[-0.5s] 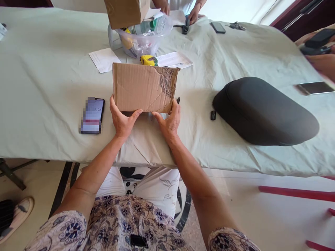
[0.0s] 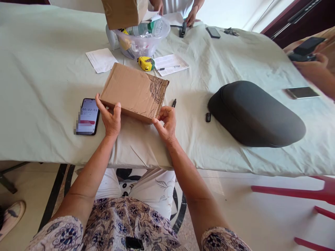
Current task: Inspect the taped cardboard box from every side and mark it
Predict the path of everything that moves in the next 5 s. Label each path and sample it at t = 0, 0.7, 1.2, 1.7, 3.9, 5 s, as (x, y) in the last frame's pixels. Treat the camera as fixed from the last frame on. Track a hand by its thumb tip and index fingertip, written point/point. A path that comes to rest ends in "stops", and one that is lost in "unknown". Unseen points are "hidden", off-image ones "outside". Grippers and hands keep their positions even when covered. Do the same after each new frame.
taped cardboard box with scribbled corner: (134, 93) (140, 92) (145, 96) (141, 95) (142, 86) (146, 87)
left hand: (118, 103)/(97, 92) (147, 122)/(139, 103) (143, 121)/(139, 107) (135, 116)/(130, 102) unknown
right hand: (151, 118)/(158, 112) (147, 118)/(146, 123) (173, 101)/(175, 114) (164, 105)/(164, 108) (143, 121)/(146, 105) (162, 108)/(169, 101)

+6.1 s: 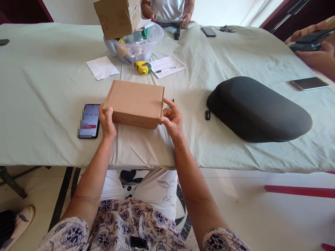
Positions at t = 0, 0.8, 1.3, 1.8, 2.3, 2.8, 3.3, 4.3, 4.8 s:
taped cardboard box with scribbled corner: (135, 103) (137, 107) (136, 99) (131, 99) (135, 92) (139, 88) (135, 87) (136, 84) (141, 92)
left hand: (109, 105)/(108, 103) (125, 116)/(117, 106) (133, 120)/(132, 108) (117, 114)/(119, 106) (122, 114)/(119, 103) (121, 111)/(118, 104) (129, 112)/(122, 107) (143, 122)/(111, 100) (133, 117)/(114, 98)
right hand: (158, 117)/(162, 99) (171, 103)/(169, 107) (162, 106)/(162, 110) (153, 112)/(150, 110) (161, 108)/(159, 102) (139, 121)/(146, 103) (144, 117)/(150, 102) (139, 122)/(138, 113) (145, 116)/(152, 106)

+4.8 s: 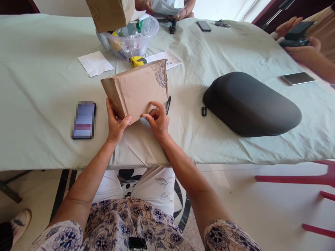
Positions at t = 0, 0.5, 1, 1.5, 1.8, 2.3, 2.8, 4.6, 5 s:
left hand: (129, 116)/(108, 96) (117, 111)/(117, 97) (113, 111)/(113, 100) (117, 114)/(108, 101) (118, 115)/(108, 102) (114, 115)/(109, 106) (128, 116)/(108, 103) (105, 108)/(107, 105) (104, 111)/(103, 100)
right hand: (141, 115)/(149, 104) (174, 98)/(169, 104) (166, 102)/(164, 110) (172, 104)/(164, 112) (174, 103)/(164, 111) (155, 112)/(166, 100) (151, 110)/(163, 100) (165, 108)/(161, 108) (157, 111)/(157, 102)

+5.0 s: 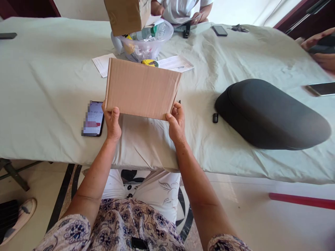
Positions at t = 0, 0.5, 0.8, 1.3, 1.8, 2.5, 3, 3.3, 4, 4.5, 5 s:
taped cardboard box with scribbled corner: (142, 89) (152, 99) (143, 85) (157, 91) (163, 88) (161, 85) (151, 81) (151, 81) (141, 82) stops
black marker pen: (180, 102) hidden hidden hidden hidden hidden (180, 104) (179, 106) (186, 115) (166, 111) (172, 104)
left hand: (114, 110)/(113, 99) (118, 111)/(115, 99) (106, 102)/(116, 97) (118, 104)/(124, 99) (127, 107)/(125, 98) (138, 115)/(124, 100) (130, 110)/(122, 101) (130, 109)/(123, 100) (131, 112)/(128, 108) (129, 114)/(128, 108) (125, 116)/(123, 105)
right hand: (167, 113)/(168, 105) (194, 105)/(183, 101) (176, 112)/(172, 96) (187, 109)/(179, 96) (179, 110)/(184, 92) (183, 106)/(183, 91) (168, 114)/(169, 108) (175, 115)/(172, 111) (178, 115)/(181, 110) (158, 109)/(157, 100) (168, 110)/(167, 101)

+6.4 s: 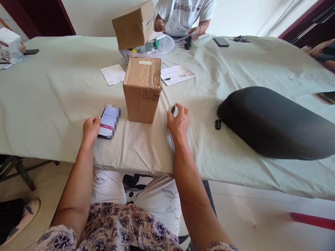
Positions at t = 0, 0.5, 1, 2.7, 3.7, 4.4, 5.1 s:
taped cardboard box with scribbled corner: (142, 89) (142, 89) (142, 89) (142, 89) (142, 88) (138, 93) (137, 96)
smartphone showing a timer: (108, 122) (115, 124) (126, 134) (97, 122) stops
left hand: (100, 118)/(101, 123) (105, 123)/(105, 122) (116, 136)/(112, 136) (88, 119)/(86, 121) (131, 109)/(132, 102) (149, 119)/(149, 120) (124, 108)/(112, 100)
right hand: (170, 112)/(174, 104) (160, 109)/(157, 113) (142, 159)/(135, 147) (153, 120)/(154, 121) (154, 123)/(152, 107) (164, 112)/(165, 105) (159, 111)/(163, 111)

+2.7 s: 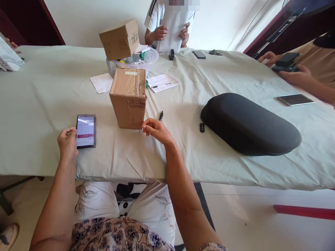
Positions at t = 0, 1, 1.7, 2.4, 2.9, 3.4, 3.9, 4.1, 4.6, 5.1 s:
taped cardboard box with scribbled corner: (129, 98) (129, 97) (125, 103) (123, 105) (126, 106) (127, 106) (124, 102) (124, 101) (125, 99) (128, 101)
left hand: (77, 128)/(75, 130) (121, 117)/(122, 110) (138, 126)/(139, 127) (113, 117)/(102, 109) (138, 122)/(121, 110) (116, 116)/(119, 110) (109, 115)/(111, 111) (107, 114)/(109, 112) (124, 117)/(107, 110) (138, 122)/(105, 110)
right hand: (142, 126)/(143, 128) (144, 129)/(141, 114) (152, 118)/(153, 112) (147, 118)/(152, 118) (142, 120)/(155, 121) (157, 115)/(160, 114) (148, 116)/(152, 114) (148, 116)/(150, 114) (152, 116)/(154, 115) (140, 122)/(156, 117)

